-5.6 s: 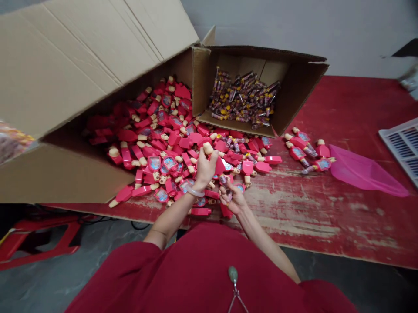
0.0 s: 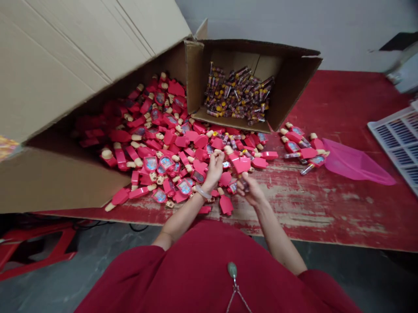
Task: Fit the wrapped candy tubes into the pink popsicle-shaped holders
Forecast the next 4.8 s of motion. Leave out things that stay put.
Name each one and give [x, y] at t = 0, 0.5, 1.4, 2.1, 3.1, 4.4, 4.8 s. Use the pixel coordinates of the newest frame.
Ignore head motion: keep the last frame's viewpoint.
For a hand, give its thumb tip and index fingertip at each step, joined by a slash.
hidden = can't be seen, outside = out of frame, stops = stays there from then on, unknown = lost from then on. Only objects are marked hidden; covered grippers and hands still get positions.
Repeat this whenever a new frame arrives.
pink popsicle-shaped holder: [239, 163] [235, 164] [293, 149] hidden hidden hidden hidden
wrapped candy tube: [247, 183] [254, 174] [298, 163] hidden hidden hidden hidden
pink popsicle-shaped holder: [225, 204] [225, 204] [228, 208] [224, 174] [224, 195] hidden hidden
wrapped candy tube: hidden hidden hidden [249, 156] [241, 198] hidden hidden
wrapped candy tube: hidden hidden hidden hidden hidden [231, 140] [236, 169]
left hand: [221, 152]/[220, 154] [222, 160]/[219, 150] [226, 202]/[230, 198] [230, 175]/[228, 174] [223, 204]/[225, 199] [188, 158]/[180, 152] [203, 167]/[207, 161]
right hand: [243, 171]/[242, 180] [245, 174]/[245, 169] [292, 162]/[296, 161] [246, 158]/[246, 158] [233, 202]/[235, 204] [231, 141]/[234, 141] [232, 172]/[231, 167]

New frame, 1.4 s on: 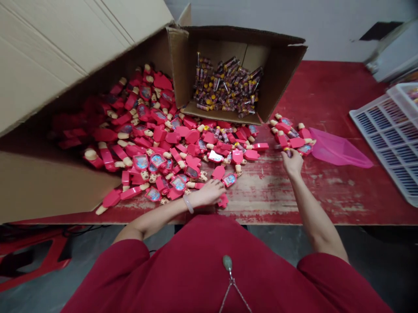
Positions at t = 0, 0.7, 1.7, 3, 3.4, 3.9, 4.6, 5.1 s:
pink popsicle-shaped holder: [223, 201] [216, 169] [219, 188] hidden hidden hidden hidden hidden
wrapped candy tube: hidden [241, 149] [235, 190] hidden hidden hidden hidden hidden
pink popsicle-shaped holder: hidden hidden hidden hidden [202, 167] [205, 188] [207, 196] [213, 186]
wrapped candy tube: hidden hidden hidden [224, 134] [229, 162] [223, 184] [228, 194] [229, 191]
left hand: [221, 196]/[225, 192] [223, 169]/[221, 167] [218, 197]/[220, 192] [181, 154]/[172, 149] [196, 162]/[200, 157] [213, 189]/[206, 193] [217, 197]/[210, 203] [212, 191]/[212, 185]
right hand: [282, 152]/[286, 151] [238, 151]/[239, 151] [227, 195]/[229, 197] [224, 135]/[226, 135] [226, 166]/[224, 160] [225, 185]/[218, 183] [225, 196]/[220, 189] [220, 186]/[221, 195]

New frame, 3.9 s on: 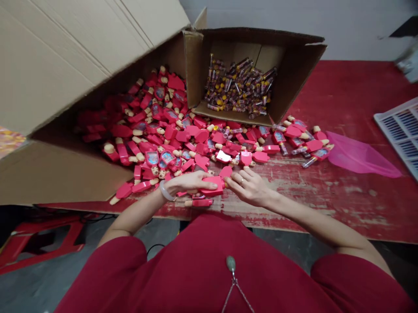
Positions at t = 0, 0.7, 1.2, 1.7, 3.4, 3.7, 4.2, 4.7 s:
pink popsicle-shaped holder: [212, 185] [214, 193] [220, 185] [231, 186] hidden hidden hidden hidden
wrapped candy tube: [230, 183] [234, 193] [235, 190] [244, 193] hidden hidden hidden hidden
left hand: [219, 187]/[213, 190] [223, 195]/[216, 200] [219, 189]/[219, 184] [229, 190]/[235, 179] [205, 149]/[204, 154] [202, 148]/[202, 153] [209, 147]/[204, 156] [214, 149]/[211, 158]
right hand: [231, 184]/[224, 182] [231, 195]/[226, 188] [227, 185]/[227, 194] [239, 189]/[242, 196] [227, 173]/[227, 166] [226, 176]/[224, 167] [222, 176]/[221, 172] [225, 177]/[226, 175]

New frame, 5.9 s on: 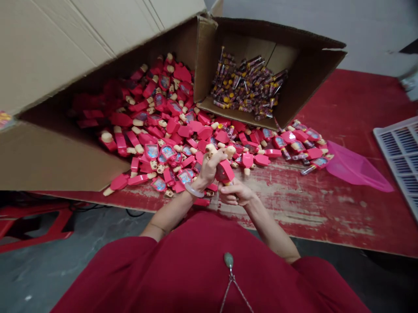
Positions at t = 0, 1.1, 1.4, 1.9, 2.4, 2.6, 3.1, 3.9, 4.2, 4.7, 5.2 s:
pink popsicle-shaped holder: hidden [217, 167] [213, 170] [208, 150] [211, 152] [211, 152] [212, 152] [225, 162] [221, 160] [222, 162] [226, 163]
wrapped candy tube: hidden hidden [232, 131] [228, 159] [225, 167] [225, 167] [224, 168] [226, 178] [226, 174] [228, 177] [232, 179]
left hand: [227, 154]/[226, 157] [220, 156]/[214, 152] [217, 158]/[214, 154] [200, 133]/[203, 141] [208, 137]/[205, 141] [209, 135]/[206, 141] [212, 138]/[210, 141] [232, 153]/[229, 153] [221, 146]/[220, 149] [224, 147]/[221, 149] [233, 145]/[226, 148]
right hand: [218, 190]/[222, 193] [246, 130]/[247, 134] [228, 135]/[238, 131] [231, 162]/[230, 153] [226, 171]/[223, 162] [226, 172]/[223, 163] [226, 174]/[225, 162] [223, 179]/[222, 179] [225, 177]/[225, 174] [218, 180]/[224, 184] [218, 185]/[227, 189]

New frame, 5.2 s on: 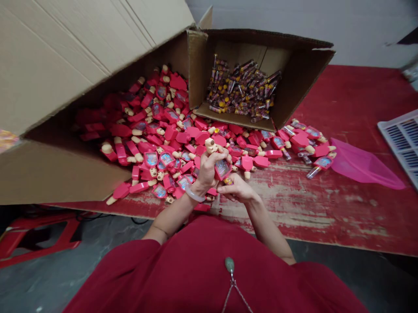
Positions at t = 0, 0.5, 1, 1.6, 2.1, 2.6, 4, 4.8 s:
pink popsicle-shaped holder: [221, 168] [218, 183] [215, 191] [222, 216] [226, 213] [301, 141] hidden hidden
wrapped candy tube: [229, 183] [231, 186] [232, 191] [238, 216] [239, 222] hidden hidden hidden
pink popsicle-shaped holder: hidden hidden hidden hidden hidden [198, 166] [209, 157] [215, 167]
wrapped candy tube: hidden hidden hidden hidden hidden hidden [223, 172] [224, 183]
left hand: [227, 150]/[221, 153] [221, 188]/[224, 179] [224, 198]/[214, 195] [233, 229]/[219, 224] [223, 210]/[226, 208] [201, 176]/[208, 170] [206, 143]/[206, 146] [217, 155]/[219, 155]
right hand: [215, 190]/[225, 193] [226, 192]/[227, 192] [232, 191]/[232, 192] [238, 215]/[237, 215] [230, 233]/[240, 228] [294, 144]/[293, 149] [215, 172]/[216, 162] [221, 176]/[212, 185]

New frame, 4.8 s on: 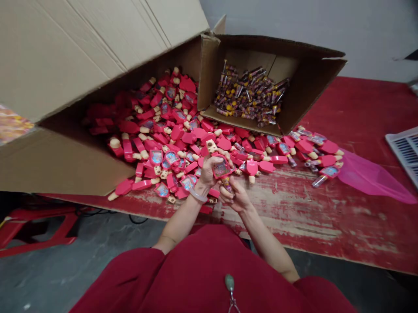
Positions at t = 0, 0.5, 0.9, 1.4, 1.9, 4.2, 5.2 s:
pink popsicle-shaped holder: [220, 168] [286, 145] hidden hidden hidden hidden hidden
pink popsicle-shaped holder: hidden hidden hidden [211, 154] [204, 156] [213, 173] hidden
wrapped candy tube: hidden hidden hidden hidden [236, 159] [220, 190] hidden
left hand: [223, 156]/[224, 157] [238, 164]/[239, 157] [233, 163]/[237, 157] [224, 168]/[220, 155] [202, 144]/[204, 148] [215, 154]/[212, 161] [230, 118]/[228, 113]
right hand: [225, 178]/[215, 187] [282, 140]/[278, 144] [235, 145]/[239, 144] [236, 151]/[236, 149] [232, 159]/[231, 154] [215, 187]/[212, 193] [269, 102]/[273, 103]

